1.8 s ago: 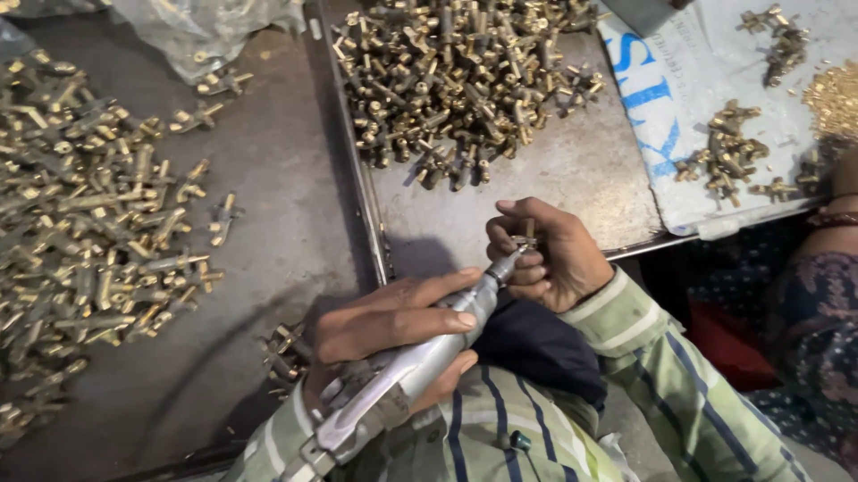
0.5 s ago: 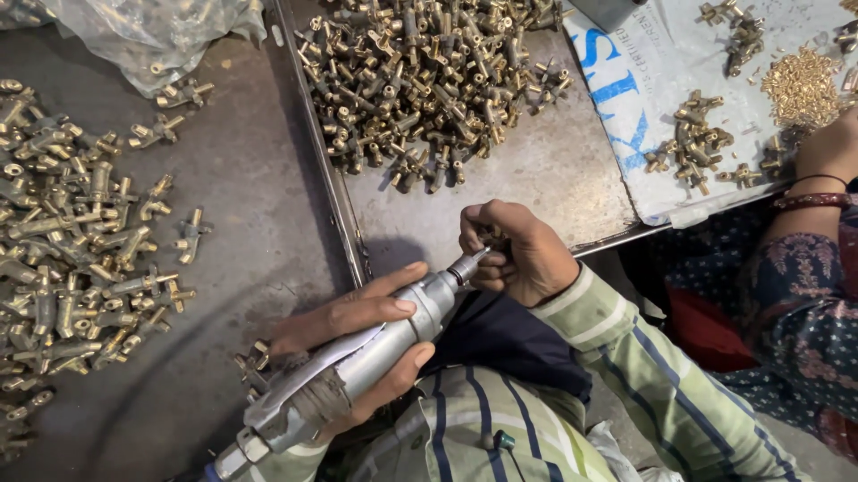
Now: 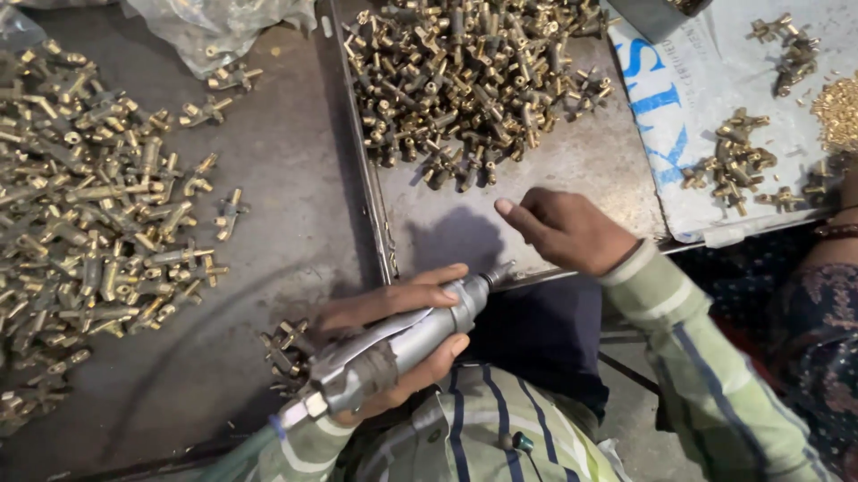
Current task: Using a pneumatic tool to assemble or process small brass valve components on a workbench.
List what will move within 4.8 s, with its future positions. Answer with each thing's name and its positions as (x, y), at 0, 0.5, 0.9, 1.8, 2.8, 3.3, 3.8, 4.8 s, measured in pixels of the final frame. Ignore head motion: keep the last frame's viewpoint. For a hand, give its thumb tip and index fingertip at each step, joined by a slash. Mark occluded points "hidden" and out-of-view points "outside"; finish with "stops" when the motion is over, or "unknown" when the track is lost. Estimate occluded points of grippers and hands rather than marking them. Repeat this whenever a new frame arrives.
silver pneumatic screwdriver with green hose: (399, 343) (393, 352) (365, 322) (403, 336) (403, 327) (410, 329) (367, 334) (405, 331)
small brass valve: hidden (481, 179) (496, 211) (535, 225) (532, 226) (198, 208) hidden hidden
small brass valve: hidden (441, 174) (441, 174) (441, 174) (441, 174) (441, 174) (454, 223) (534, 224)
left hand: (457, 342)/(451, 297) (455, 348)/(434, 306) (424, 303)/(412, 264) (471, 326)/(448, 272) (467, 319)/(454, 267) (467, 330)/(458, 280) (424, 322)/(400, 290) (472, 313)/(457, 269)
right hand: (494, 209)/(520, 243) (473, 174)/(486, 162) (518, 197)/(496, 191) (532, 182)/(530, 229) (528, 192)/(527, 229) (477, 149)/(469, 144) (467, 225)/(470, 215) (537, 182)/(528, 227)

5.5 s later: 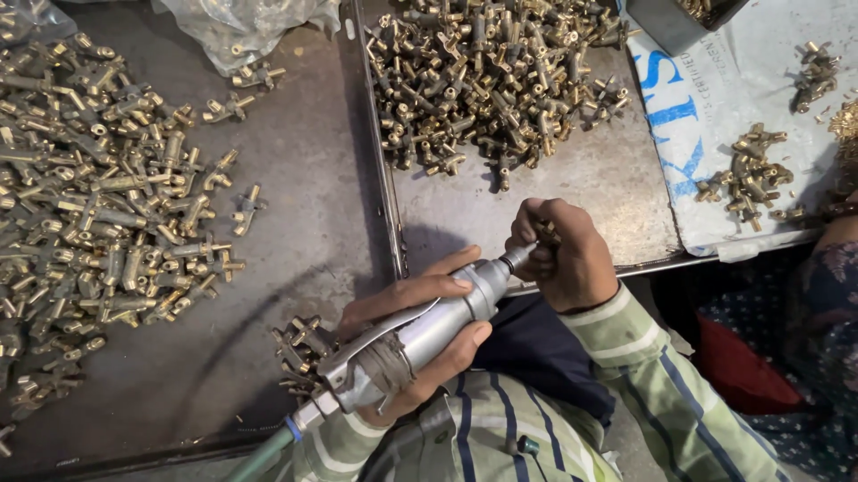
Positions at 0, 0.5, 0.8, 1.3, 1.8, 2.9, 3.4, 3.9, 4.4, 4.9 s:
silver pneumatic screwdriver with green hose: (416, 337) (421, 344) (384, 338) (397, 319) (414, 330) (418, 337) (375, 334) (391, 320) (415, 332) (412, 331)
small brass valve: (544, 233) (204, 167) hidden hidden hidden hidden hidden hidden hidden hidden
small brass valve: (445, 163) (445, 163) (468, 183) (546, 220) (546, 231) (404, 197) (218, 122) stops
small brass valve: (503, 173) (503, 173) (503, 173) (503, 173) (503, 173) hidden (492, 222) (543, 221) (545, 234) (544, 239)
left hand: (480, 333)/(466, 286) (482, 348)/(476, 304) (446, 330)/(428, 294) (462, 301)/(450, 256) (479, 319)/(468, 267) (472, 343)/(468, 299) (432, 328)/(417, 289) (455, 303)/(443, 260) (478, 324)/(465, 268) (478, 331)/(465, 281)
right hand: (542, 201)/(540, 239) (463, 160)/(467, 158) (464, 182)/(469, 174) (559, 175)/(531, 216) (549, 183)/(541, 235) (522, 148)/(499, 148) (498, 228)/(508, 210) (553, 185)/(528, 220) (540, 196)/(539, 238) (540, 203)/(538, 242)

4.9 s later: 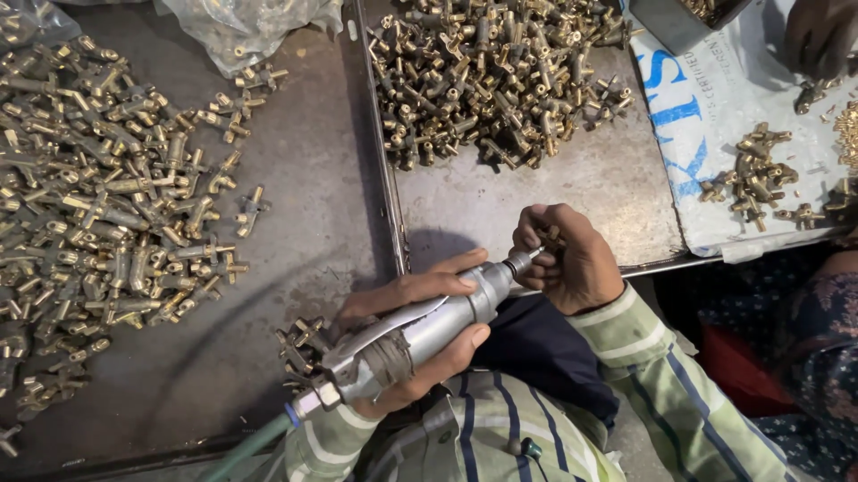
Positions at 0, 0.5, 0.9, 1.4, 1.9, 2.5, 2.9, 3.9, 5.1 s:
silver pneumatic screwdriver with green hose: (416, 335) (421, 330) (422, 350) (388, 342) (407, 344) (377, 327) (409, 336) (410, 344) (385, 332)
small brass valve: (547, 241) (294, 222) (35, 203) hidden hidden hidden hidden hidden hidden
handful of brass valves: hidden (440, 119) (417, 115) (451, 203) (462, 223) stops
small brass valve: hidden hidden hidden hidden hidden (546, 199) (553, 232) (544, 236) hidden
left hand: (482, 334)/(469, 285) (476, 331)/(473, 287) (477, 360)/(473, 315) (444, 345)/(428, 304) (465, 347)/(449, 312) (434, 309)/(427, 272) (475, 320)/(465, 279) (475, 337)/(461, 287) (444, 316)/(439, 282)
right hand: (543, 205)/(541, 244) (501, 215)/(519, 223) (392, 146)/(391, 99) (440, 218)/(448, 190) (510, 86)/(503, 70) (564, 168)/(533, 197) (552, 198)/(539, 237) (537, 203)/(536, 240) (559, 214)/(545, 220)

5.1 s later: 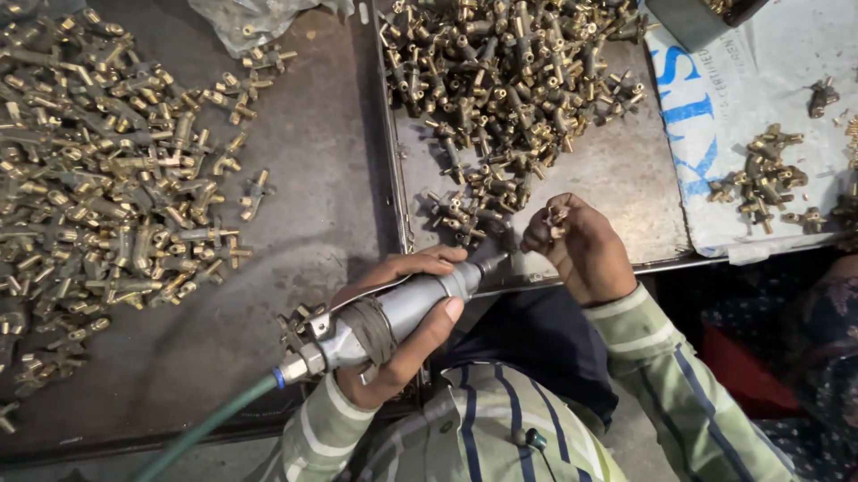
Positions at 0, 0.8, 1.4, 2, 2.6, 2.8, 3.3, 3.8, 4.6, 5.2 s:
small brass valve: (554, 220) hidden hidden hidden hidden hidden (772, 203) (579, 221) (772, 291) (704, 228)
left hand: (451, 305)/(447, 270) (465, 307)/(458, 273) (469, 310)/(462, 273) (473, 311)/(466, 272) (476, 314)/(470, 273) (474, 312)/(468, 271) (465, 313)/(457, 277) (467, 304)/(457, 268) stops
right hand: (567, 208)/(553, 214) outside/(817, 183) unknown

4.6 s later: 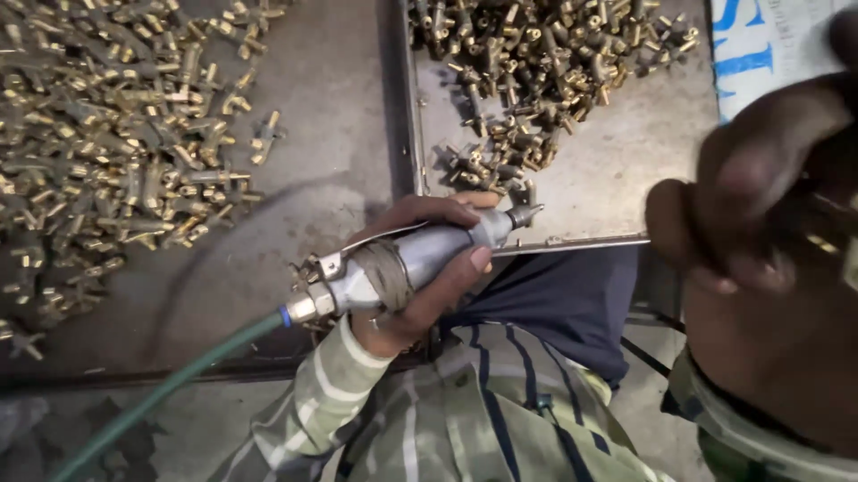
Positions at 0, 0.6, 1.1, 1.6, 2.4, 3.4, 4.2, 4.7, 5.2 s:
silver pneumatic screwdriver with green hose: (406, 262) (403, 262) (402, 265) (404, 263) (433, 285) (419, 277) (406, 275) (410, 271) (433, 275)
small brass valve: (838, 248) (764, 175) (715, 126) (588, 153) (597, 189) hidden hidden hidden hidden
small brass valve: hidden hidden hidden hidden hidden hidden (561, 187) (599, 177) (610, 181)
left hand: (480, 254)/(470, 216) (481, 255)/(474, 213) (476, 258)/(471, 217) (476, 249)/(468, 210) (510, 280)/(502, 226) (488, 265)/(484, 223) (469, 271)/(467, 237) (492, 255)/(484, 206) (511, 260)/(501, 208)

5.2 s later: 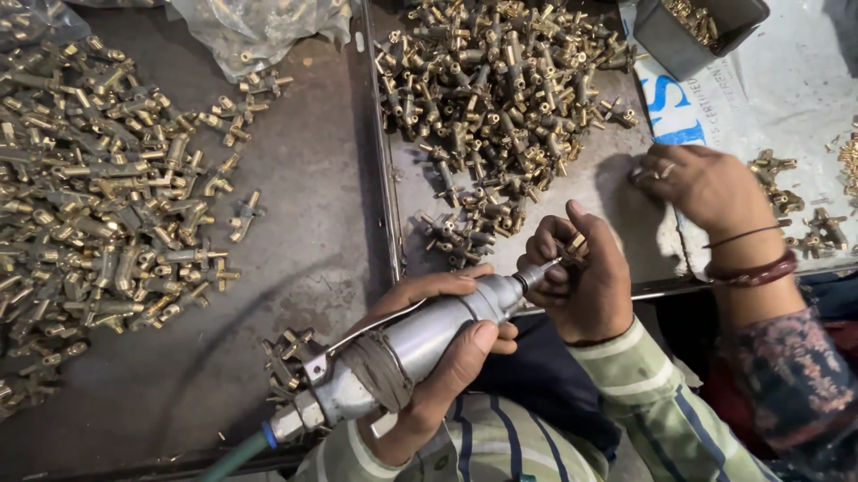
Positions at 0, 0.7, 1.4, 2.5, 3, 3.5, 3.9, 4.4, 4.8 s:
silver pneumatic screwdriver with green hose: (406, 351) (400, 345) (396, 363) (414, 355) (402, 349) (403, 346) (402, 346) (434, 392) (388, 360)
small brass valve: hidden hidden (505, 243) (561, 255) (560, 255) (557, 258) (547, 261) hidden hidden
small brass valve: hidden hidden hidden hidden hidden hidden hidden (473, 247) (516, 242)
left hand: (482, 332)/(470, 281) (471, 329)/(463, 285) (461, 358)/(458, 324) (488, 348)/(473, 280) (480, 341)/(464, 291) (477, 341)/(458, 285) (473, 341)/(458, 290) (498, 398)/(488, 357) (454, 353)/(441, 319)
right hand: (579, 204)/(558, 254) (534, 224)/(537, 249) (509, 251)/(514, 230) (562, 213)/(549, 261) (560, 222)/(551, 259) (558, 227)/(547, 262) (549, 228)/(541, 267) (466, 258)/(473, 233) (523, 248)/(519, 237)

